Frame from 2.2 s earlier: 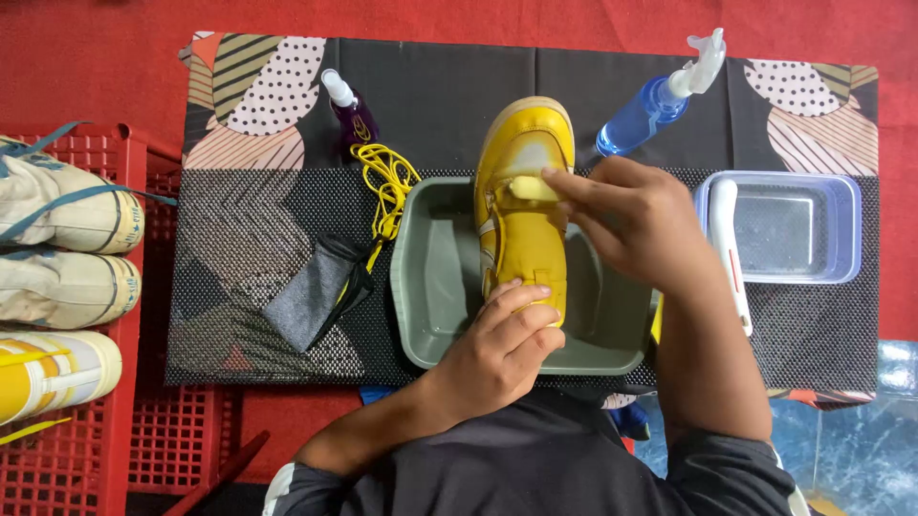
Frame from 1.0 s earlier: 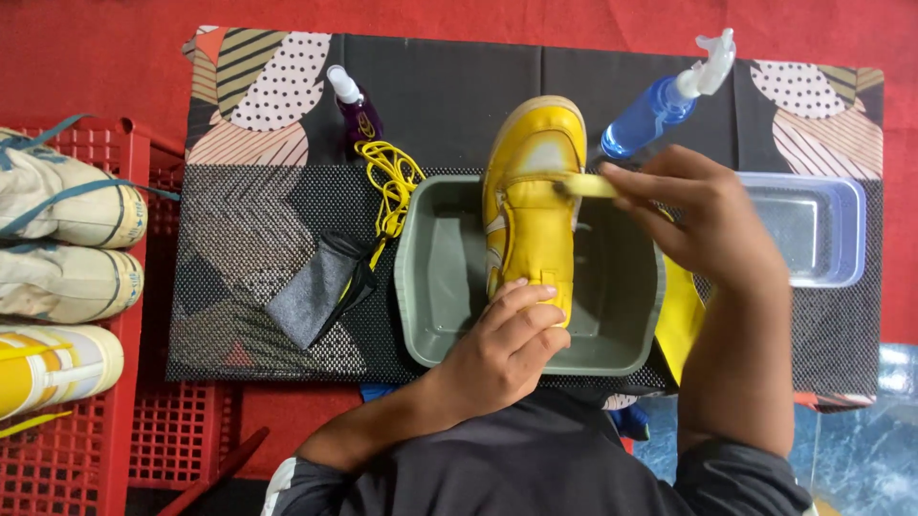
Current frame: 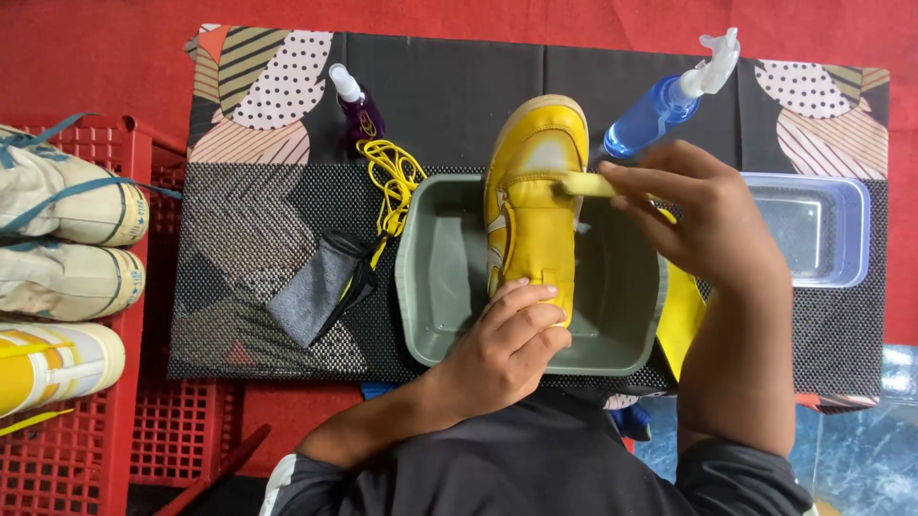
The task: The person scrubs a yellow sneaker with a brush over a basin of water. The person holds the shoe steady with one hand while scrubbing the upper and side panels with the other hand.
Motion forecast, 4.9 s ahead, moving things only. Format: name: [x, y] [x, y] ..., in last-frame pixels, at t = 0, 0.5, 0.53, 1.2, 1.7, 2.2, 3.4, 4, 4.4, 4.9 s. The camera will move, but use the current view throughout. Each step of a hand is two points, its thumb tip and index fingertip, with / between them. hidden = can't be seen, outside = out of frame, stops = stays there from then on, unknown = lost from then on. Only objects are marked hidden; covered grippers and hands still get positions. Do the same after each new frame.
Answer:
small pale yellow brush: [617, 188] [590, 193] [601, 194] [635, 189] [624, 193] [604, 189] [576, 195] [603, 191] [554, 190] [563, 190]
right hand: [621, 203]/[605, 167] [596, 207]/[615, 185] [604, 209]/[623, 187] [640, 201]/[653, 180] [631, 208]/[640, 183] [612, 202]/[621, 179] [587, 210]/[592, 184] [610, 206]/[616, 183] [554, 204]/[560, 185] [570, 203]/[577, 184]

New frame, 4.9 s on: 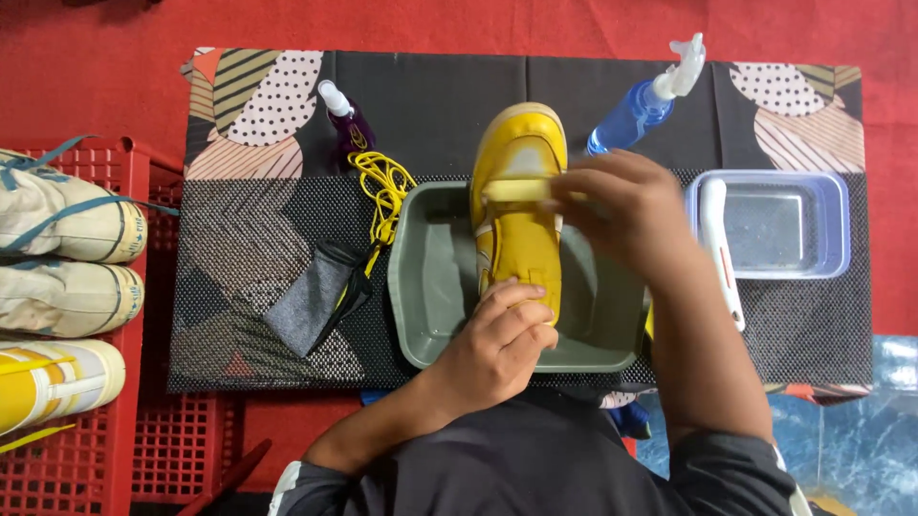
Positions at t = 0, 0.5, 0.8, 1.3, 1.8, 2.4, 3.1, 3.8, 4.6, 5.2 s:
small pale yellow brush: [545, 191] [578, 191] [566, 192] [554, 190] [533, 197] [546, 189] [527, 193] [537, 199] [591, 189] [589, 192]
right hand: [553, 204]/[558, 185] [582, 208]/[592, 186] [575, 208]/[575, 183] [570, 206]/[568, 181] [534, 214]/[538, 196] [551, 203]/[555, 182] [535, 213]/[533, 188] [550, 216]/[541, 194] [609, 203]/[602, 181] [608, 205]/[600, 185]

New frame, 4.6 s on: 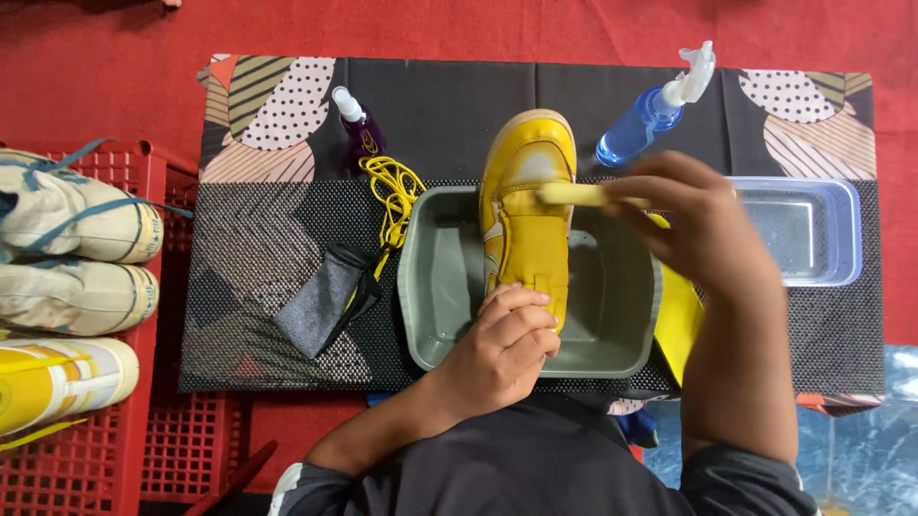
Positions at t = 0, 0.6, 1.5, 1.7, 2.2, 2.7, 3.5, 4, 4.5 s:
small pale yellow brush: [597, 195] [595, 198] [549, 200] [630, 202] [577, 200] [611, 204] [564, 197] [553, 201] [547, 200]
right hand: [614, 210]/[608, 188] [613, 211]/[606, 191] [563, 223]/[558, 196] [639, 216]/[638, 192] [583, 214]/[581, 192] [616, 218]/[620, 196] [577, 218]/[580, 194] [569, 220]/[567, 198] [561, 217]/[556, 194]

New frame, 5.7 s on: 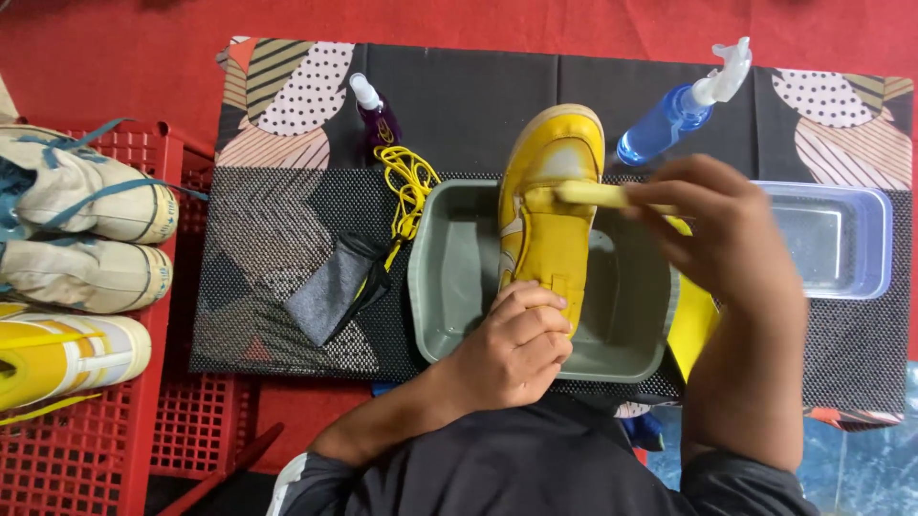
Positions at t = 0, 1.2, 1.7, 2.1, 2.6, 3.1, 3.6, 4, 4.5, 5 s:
small pale yellow brush: [618, 196] [651, 202] [638, 198] [567, 198] [604, 190] [617, 197] [646, 199] [618, 198] [579, 198] [568, 194]
right hand: [635, 214]/[630, 191] [659, 217]/[660, 196] [650, 217]/[646, 193] [583, 214]/[577, 191] [608, 203]/[609, 182] [624, 212]/[625, 191] [653, 217]/[656, 196] [627, 217]/[629, 193] [596, 218]/[591, 195] [584, 213]/[579, 189]

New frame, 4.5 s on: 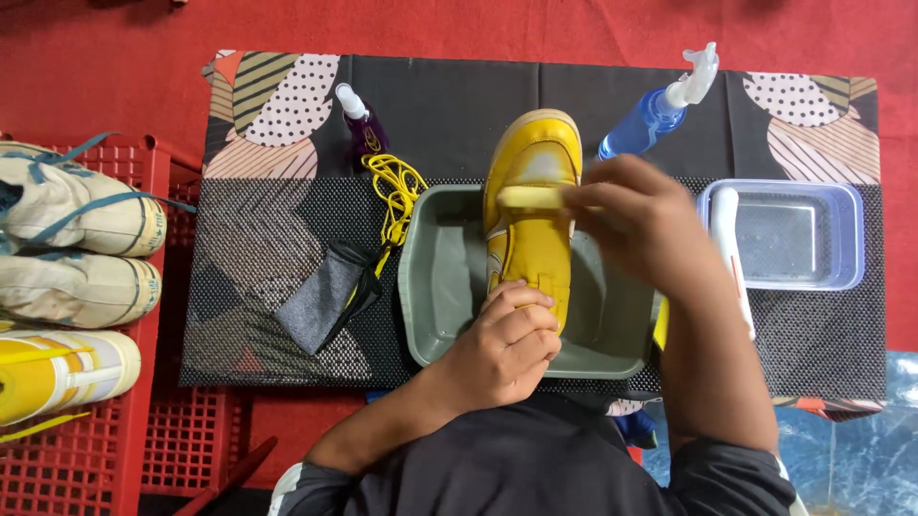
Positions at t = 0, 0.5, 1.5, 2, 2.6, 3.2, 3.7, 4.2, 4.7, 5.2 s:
small pale yellow brush: [559, 199] [549, 196] [597, 197] [608, 198] [599, 195] [603, 194] [616, 198] [624, 199] [635, 201] [601, 199]
right hand: [577, 218]/[571, 196] [565, 214]/[559, 191] [604, 211]/[605, 193] [617, 213]/[616, 196] [607, 210]/[605, 188] [609, 207]/[606, 187] [622, 211]/[621, 190] [630, 213]/[635, 194] [636, 216]/[637, 196] [611, 215]/[609, 194]

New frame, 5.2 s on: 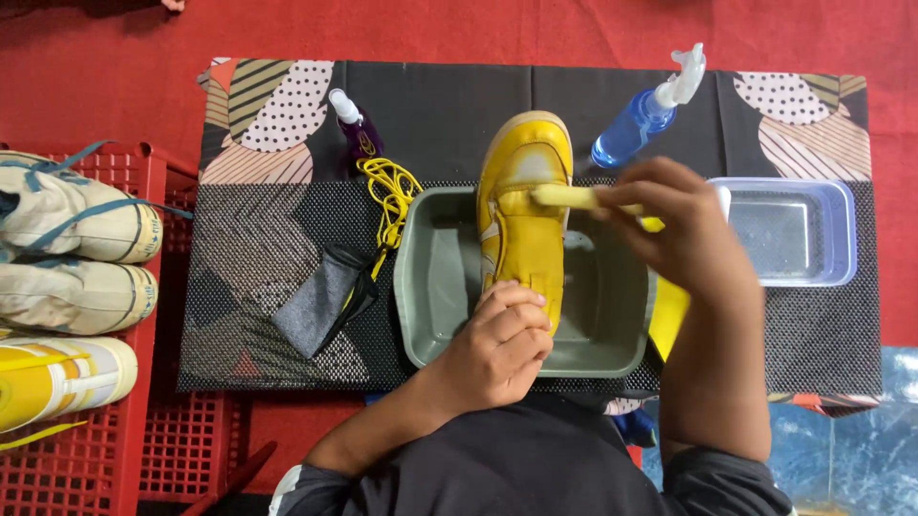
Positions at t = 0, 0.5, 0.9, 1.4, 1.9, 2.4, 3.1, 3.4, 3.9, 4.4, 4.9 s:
small pale yellow brush: [591, 199] [537, 201] [602, 199] [609, 196] [613, 197] [620, 200] [590, 197] [583, 198] [559, 195] stops
right hand: [600, 215]/[598, 194] [543, 217]/[540, 195] [607, 213]/[604, 192] [616, 210]/[617, 190] [618, 213]/[622, 194] [623, 215]/[625, 198] [596, 214]/[594, 195] [592, 214]/[592, 197] [565, 213]/[563, 192] stops

